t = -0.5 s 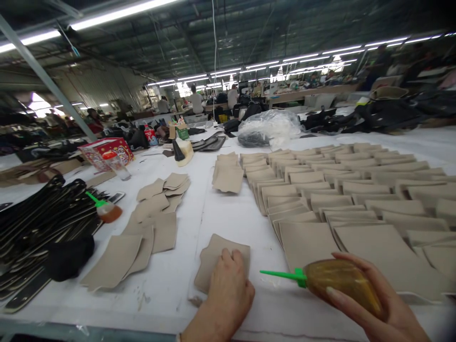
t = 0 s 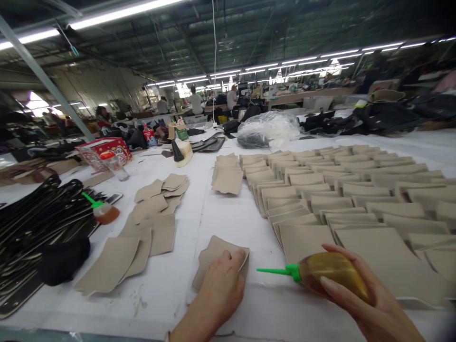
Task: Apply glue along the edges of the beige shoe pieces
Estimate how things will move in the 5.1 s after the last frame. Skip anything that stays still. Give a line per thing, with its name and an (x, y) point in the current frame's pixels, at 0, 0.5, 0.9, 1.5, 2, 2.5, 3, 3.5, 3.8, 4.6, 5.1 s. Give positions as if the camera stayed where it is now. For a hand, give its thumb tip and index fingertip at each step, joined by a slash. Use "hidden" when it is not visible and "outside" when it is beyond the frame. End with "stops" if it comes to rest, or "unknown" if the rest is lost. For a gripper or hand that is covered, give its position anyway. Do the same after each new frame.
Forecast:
amber glue bottle with green nozzle: (330, 276) (296, 259) (289, 255) (292, 257) (297, 259) (297, 266) (296, 272) (297, 276) (295, 289) (297, 278) (296, 290)
right hand: (322, 273)/(324, 247) (286, 260)/(295, 237) (279, 257)/(284, 235) (283, 258)/(289, 237) (286, 257)/(294, 238) (289, 264)/(296, 245) (288, 266)/(295, 249) (288, 278)/(294, 257) (288, 287)/(293, 265) (289, 282)/(297, 260) (290, 289)/(296, 265)

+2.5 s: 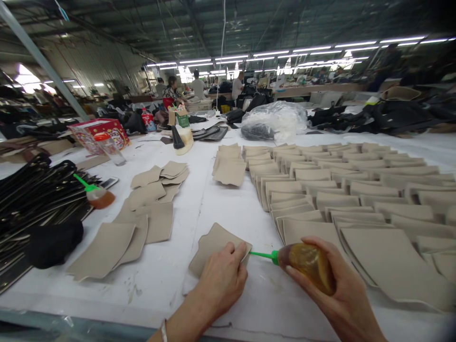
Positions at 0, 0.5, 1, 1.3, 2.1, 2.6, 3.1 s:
amber glue bottle with green nozzle: (304, 264) (302, 270) (302, 274) (299, 287) (303, 276) (300, 288) (298, 289)
right hand: (295, 262)/(304, 242) (294, 264)/(301, 246) (294, 275)/(299, 254) (293, 285)/(298, 262) (294, 280)/(303, 257) (294, 287)/(300, 262) (295, 288)/(299, 264)

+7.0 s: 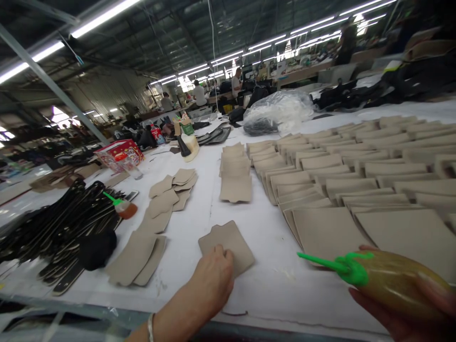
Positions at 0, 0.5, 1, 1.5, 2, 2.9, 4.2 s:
amber glue bottle with green nozzle: hidden hidden hidden (305, 244) (297, 243) (302, 246) (305, 257)
left hand: (223, 278)/(229, 266) (231, 268)/(234, 257) (240, 251)/(252, 241) (244, 252)/(257, 248) (246, 253)/(257, 246) (247, 252)/(257, 241) (246, 252)/(254, 240)

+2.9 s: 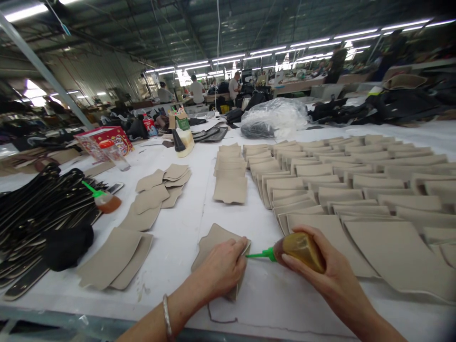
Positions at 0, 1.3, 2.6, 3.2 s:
amber glue bottle with green nozzle: (298, 251) (300, 262) (295, 280) (300, 266)
right hand: (286, 250)/(294, 231) (290, 265)/(297, 244) (288, 280)/(289, 254) (293, 269)/(299, 246)

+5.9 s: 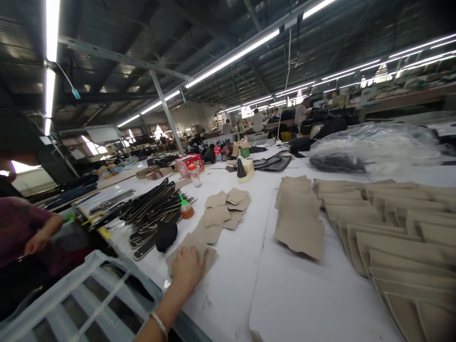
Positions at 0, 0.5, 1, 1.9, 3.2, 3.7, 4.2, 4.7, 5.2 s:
beige shoe piece: (190, 255) (240, 253) (308, 320) (304, 310) (296, 299) (296, 300) (298, 302) (295, 304) (294, 304)
left hand: (200, 257)/(196, 252) (240, 275)/(250, 256) outside/(321, 336) (318, 329)/(326, 318) (314, 331)/(328, 317) (316, 329)/(332, 314) (317, 331)/(330, 314) (317, 330)/(326, 310) (320, 332)/(324, 309)

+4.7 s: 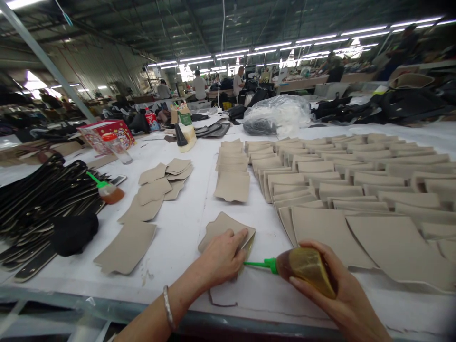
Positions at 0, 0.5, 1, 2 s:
amber glue bottle with green nozzle: (304, 269) (302, 280) (303, 271) (306, 257)
right hand: (296, 274)/(301, 251) (297, 278)/(302, 254) (296, 275)/(303, 252) (297, 258)/(306, 238)

